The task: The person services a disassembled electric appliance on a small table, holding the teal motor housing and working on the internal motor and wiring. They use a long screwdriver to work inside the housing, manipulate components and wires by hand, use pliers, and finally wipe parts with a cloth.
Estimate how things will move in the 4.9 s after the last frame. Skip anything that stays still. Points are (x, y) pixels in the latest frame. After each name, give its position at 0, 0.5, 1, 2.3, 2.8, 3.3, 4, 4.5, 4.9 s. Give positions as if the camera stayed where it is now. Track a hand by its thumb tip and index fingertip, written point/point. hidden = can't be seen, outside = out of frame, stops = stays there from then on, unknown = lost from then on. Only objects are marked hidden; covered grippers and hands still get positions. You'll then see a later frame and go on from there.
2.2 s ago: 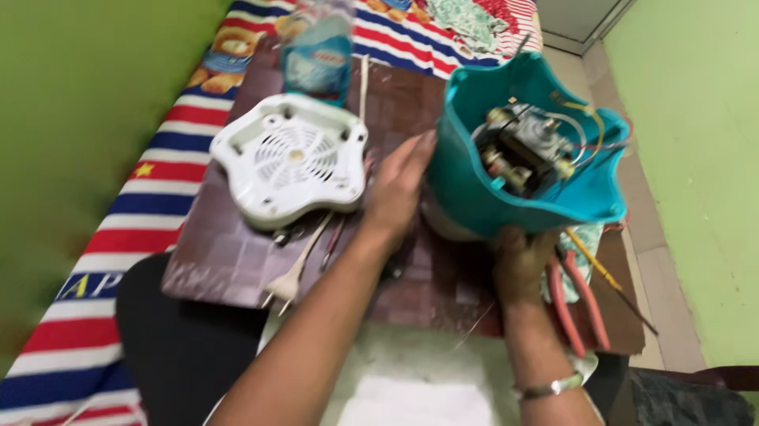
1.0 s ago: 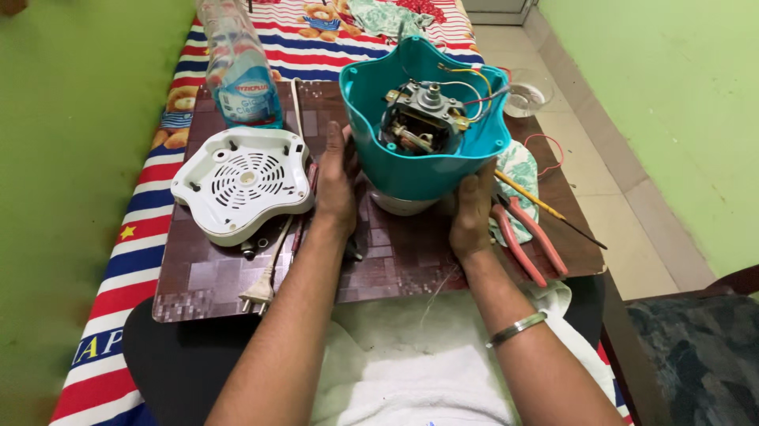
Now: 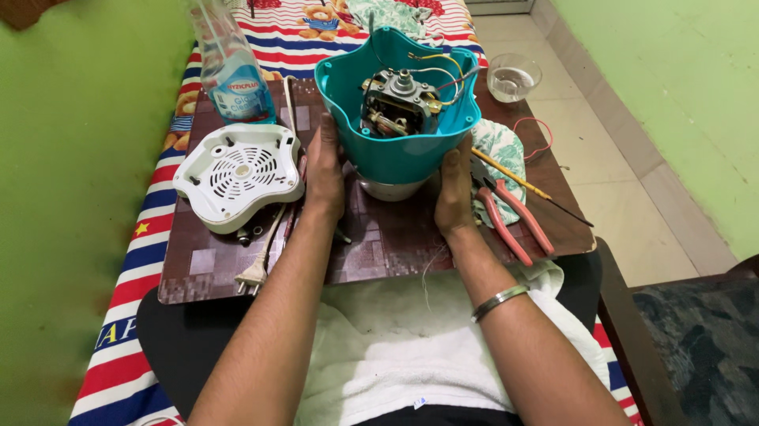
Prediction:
long yellow screwdriver: (517, 179) (517, 179) (517, 179) (517, 179) (517, 179) (517, 179) (517, 179) (461, 145) (473, 139)
white vented base cover: (241, 174) (241, 174) (241, 174) (243, 153) (238, 158) (236, 157) (230, 163) stops
small metal screw: hidden hidden hidden hidden hidden hidden hidden (330, 97) (354, 112)
left hand: (320, 119)/(353, 117) (320, 116)/(353, 126) (319, 119)/(351, 120) (282, 171)/(300, 138) (275, 202)/(294, 197) (267, 214)/(276, 202) (287, 160)/(287, 154) (317, 88)/(303, 88) (343, 116)/(344, 102)
right hand: (454, 151)/(453, 114) (457, 150)/(453, 115) (458, 153)/(458, 112) (462, 147)/(470, 107) (460, 146)/(469, 107) (459, 144)/(469, 106) (495, 107)/(512, 90) (478, 155)/(470, 146) (495, 154)/(485, 142)

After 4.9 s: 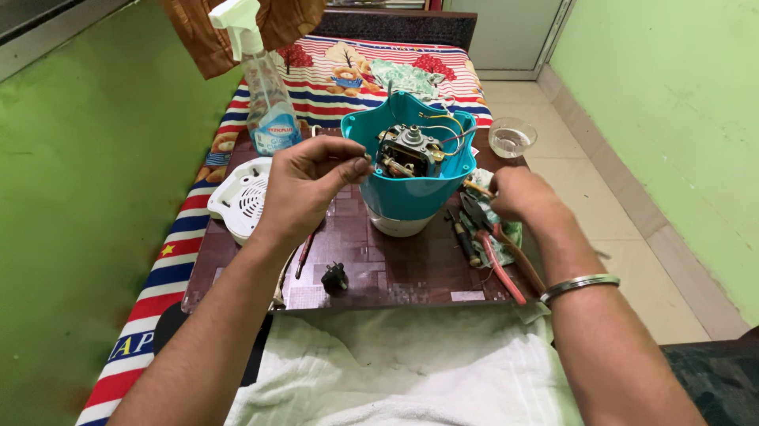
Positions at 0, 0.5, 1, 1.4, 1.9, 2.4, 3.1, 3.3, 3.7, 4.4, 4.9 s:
long yellow screwdriver: (482, 191) (631, 76) (612, 95) (607, 98) (610, 95) (615, 99) (609, 93) (613, 96) (609, 101) (609, 107) (609, 98)
small metal screw: (370, 160) (399, 167) (390, 166) (389, 161) (388, 163) (383, 159) (386, 146) (386, 149) (387, 151) (389, 153) (391, 162)
left hand: (359, 163)/(362, 151) (379, 165)/(390, 158) (383, 167)/(394, 158) (382, 164)/(391, 155) (379, 166)/(387, 156) (377, 161)/(385, 154) (378, 158)/(385, 144) (379, 160)/(382, 139) (381, 165)/(382, 143) (381, 165)/(382, 149) (382, 172)/(385, 159)
right hand: (502, 205)/(494, 193) (612, 78)/(620, 71) (582, 95)/(590, 94) (587, 93)/(596, 92) (574, 94)/(587, 92) (564, 104)/(578, 99) (584, 90)/(593, 91) (582, 98)/(594, 93) (573, 104)/(581, 106) (565, 105)/(575, 109) (550, 100)/(556, 103)

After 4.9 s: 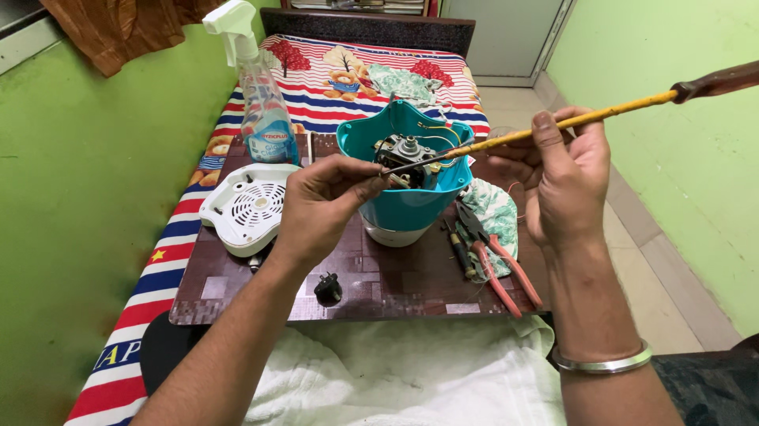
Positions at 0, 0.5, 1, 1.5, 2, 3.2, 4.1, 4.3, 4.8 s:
long yellow screwdriver: (605, 114) (598, 93) (545, 88) (520, 111) (539, 169) (446, 226) stops
left hand: (376, 183)/(379, 170) (370, 155)/(379, 137) (376, 157)/(373, 140) (362, 186)/(379, 145) (368, 186)/(379, 165) (374, 167)/(372, 138) (370, 165)/(368, 124) (357, 168)/(356, 131) (368, 211)/(361, 138)
right hand: (546, 113)/(551, 116) (584, 82)/(585, 88) (573, 66)/(541, 101) (543, 84)/(516, 119) (613, 91)/(606, 127) (464, 116)/(456, 104) (381, 172)/(373, 160) (376, 174)/(373, 164) (384, 212)/(391, 203)

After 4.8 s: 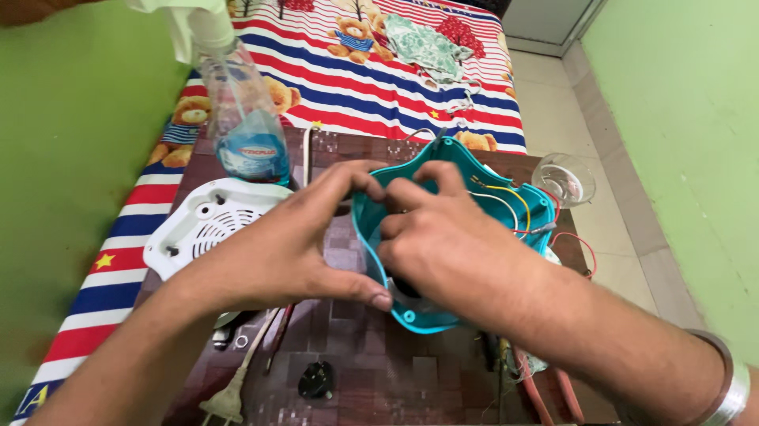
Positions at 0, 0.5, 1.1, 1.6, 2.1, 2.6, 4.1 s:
teal motor housing: (451, 234) (455, 243) (453, 241) (453, 242) (438, 243) (442, 243) (447, 239)
left hand: (385, 308)/(384, 180) (381, 302)/(359, 223) (383, 298)/(359, 222) (383, 298)/(353, 223) (375, 282)/(366, 216) (378, 331)/(363, 164) (327, 291)/(312, 158)
right hand: (402, 283)/(412, 269) (394, 295)/(402, 285) (394, 285)/(409, 278) (395, 285)/(410, 275) (438, 272)/(415, 244) (567, 209)/(515, 178) (540, 207)/(517, 179)

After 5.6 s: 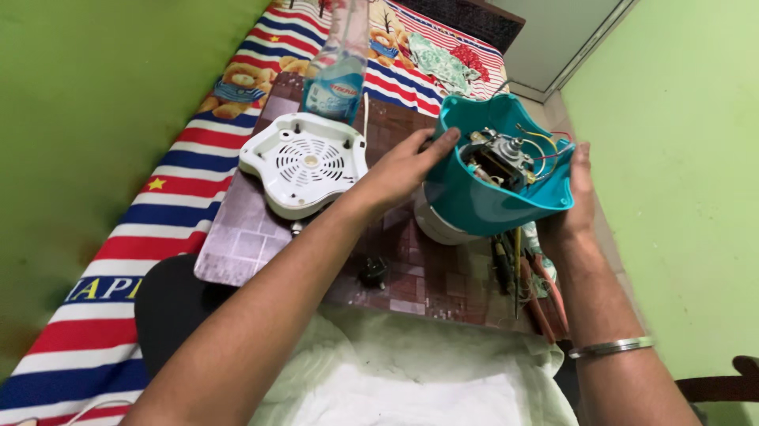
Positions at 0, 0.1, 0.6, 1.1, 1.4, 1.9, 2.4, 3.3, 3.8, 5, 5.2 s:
teal motor housing: (496, 169) (500, 167) (502, 165) (499, 167) (498, 167) (497, 169) (497, 170) (488, 172) (494, 171) (492, 182) (491, 184)
long yellow screwdriver: (517, 254) (517, 254) (517, 254) (517, 254) (517, 254) (517, 254) (517, 254) (541, 241) outside outside outside
left hand: (453, 131)/(447, 137) (454, 126)/(450, 134) (464, 130)/(460, 136) (463, 134)/(456, 134) (461, 135)/(455, 142) (460, 139)/(453, 139) (453, 136)/(438, 132) (458, 116)/(454, 105) (464, 92)/(465, 99) (472, 113)/(474, 111) (472, 120)/(474, 110)
right hand: (591, 143)/(543, 139) (593, 142)/(543, 136) (598, 139)/(544, 131) (595, 142)/(538, 133) (595, 141)/(536, 132) (589, 145)/(536, 136) (575, 180)/(555, 192) (508, 204)/(505, 200) (736, 56)/(734, 35) (511, 81)/(510, 40) (517, 78)/(514, 39)

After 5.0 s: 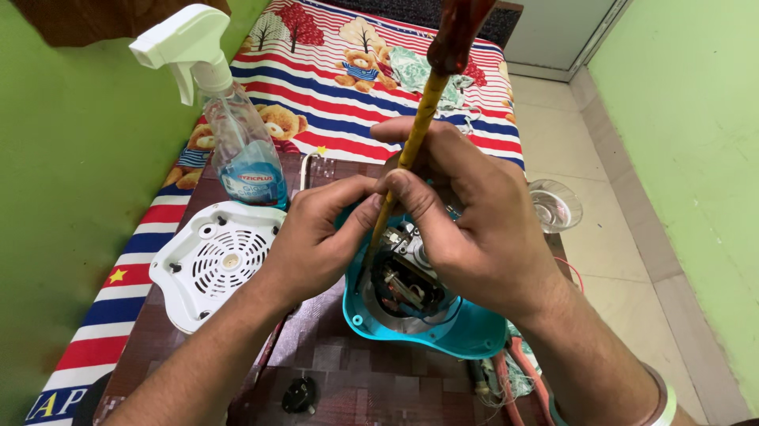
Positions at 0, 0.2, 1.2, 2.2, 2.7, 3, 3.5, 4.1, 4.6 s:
teal motor housing: (421, 282) (421, 283) (420, 284) (420, 287) (424, 283) (427, 281) (427, 280) (423, 282) (432, 263)
long yellow screwdriver: (425, 116) (428, 117) (416, 122) (396, 132) (385, 124) (374, 135) (377, 152) (443, 123) (373, 195)
left hand: (383, 200)/(394, 189) (387, 207)/(394, 187) (381, 211)/(388, 181) (368, 211)/(386, 162) (370, 212)/(386, 177) (382, 218)/(389, 177) (390, 225)/(388, 179) (378, 242)/(386, 223) (390, 242)/(396, 227)
right hand: (396, 182)/(383, 131) (402, 178)/(388, 128) (400, 178)/(379, 133) (364, 208)/(365, 189) (367, 219)/(349, 190) (355, 235)/(353, 219) (341, 252)/(365, 236) (373, 225)/(397, 208) outside

